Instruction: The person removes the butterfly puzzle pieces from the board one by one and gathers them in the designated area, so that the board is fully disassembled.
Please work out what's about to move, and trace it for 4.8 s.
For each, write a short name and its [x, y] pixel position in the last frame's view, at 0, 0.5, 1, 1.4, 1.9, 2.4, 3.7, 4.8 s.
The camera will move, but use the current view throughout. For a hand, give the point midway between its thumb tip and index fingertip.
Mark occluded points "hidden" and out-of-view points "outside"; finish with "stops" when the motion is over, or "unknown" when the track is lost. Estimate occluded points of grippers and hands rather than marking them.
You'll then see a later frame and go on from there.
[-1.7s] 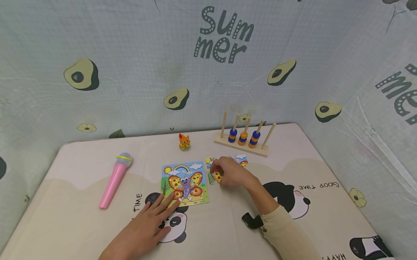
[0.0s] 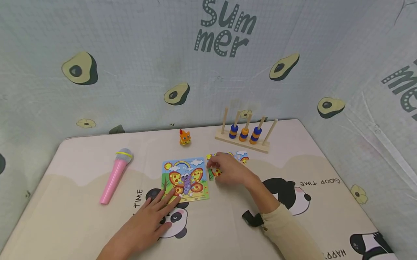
puzzle piece with purple butterfly face: [186, 178] [186, 178] [185, 176] [185, 176] [185, 177] [186, 175] [190, 176] [219, 173]
right hand: [211, 174] [188, 179] [181, 178] [181, 179] [181, 180] [181, 180] [187, 180] [213, 175]

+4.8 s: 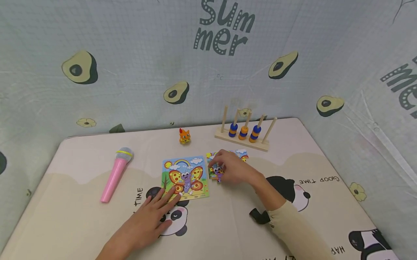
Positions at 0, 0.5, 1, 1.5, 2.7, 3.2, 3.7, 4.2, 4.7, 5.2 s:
puzzle piece with purple butterfly face: [218, 171] [227, 171] [232, 171] [233, 171] [232, 168] stops
right hand: [212, 173] [223, 170] [228, 171] [229, 171] [220, 169] [200, 175] [192, 177] [191, 178] stops

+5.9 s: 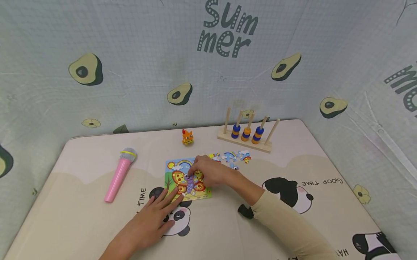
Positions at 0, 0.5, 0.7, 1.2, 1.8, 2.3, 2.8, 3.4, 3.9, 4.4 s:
puzzle piece with yellow spotted wing: [199, 176] [199, 175] [199, 175] [202, 174] [217, 172] [232, 170] [243, 169] [249, 169] stops
right hand: [194, 181] [193, 181] [193, 181] [198, 180] [215, 176] [228, 174] [240, 171] [246, 172] stops

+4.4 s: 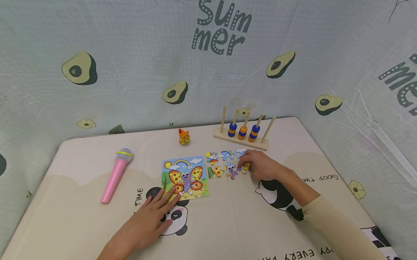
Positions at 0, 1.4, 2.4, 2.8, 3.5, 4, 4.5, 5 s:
right hand: [244, 171] [208, 175] [170, 190] [168, 191] [168, 191] [167, 192] [166, 193] [173, 191]

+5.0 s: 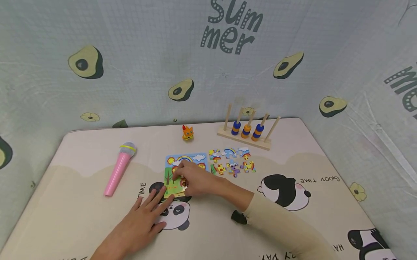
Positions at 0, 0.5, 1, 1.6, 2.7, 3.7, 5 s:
green corner puzzle piece with orange wing: [178, 186] [191, 185] [203, 184] [215, 183] [221, 187] [220, 187] hidden
right hand: [176, 187] [188, 185] [201, 185] [213, 184] [218, 188] [210, 186] [182, 185]

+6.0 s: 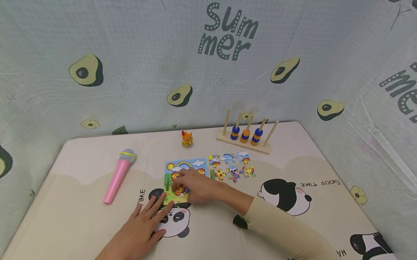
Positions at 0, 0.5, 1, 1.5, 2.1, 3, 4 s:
puzzle piece with purple butterfly tail: [182, 193] [182, 192] [182, 193] [184, 193] [184, 193] [203, 189] [231, 187]
right hand: [180, 196] [179, 196] [179, 195] [181, 194] [179, 195] [200, 188] [228, 186]

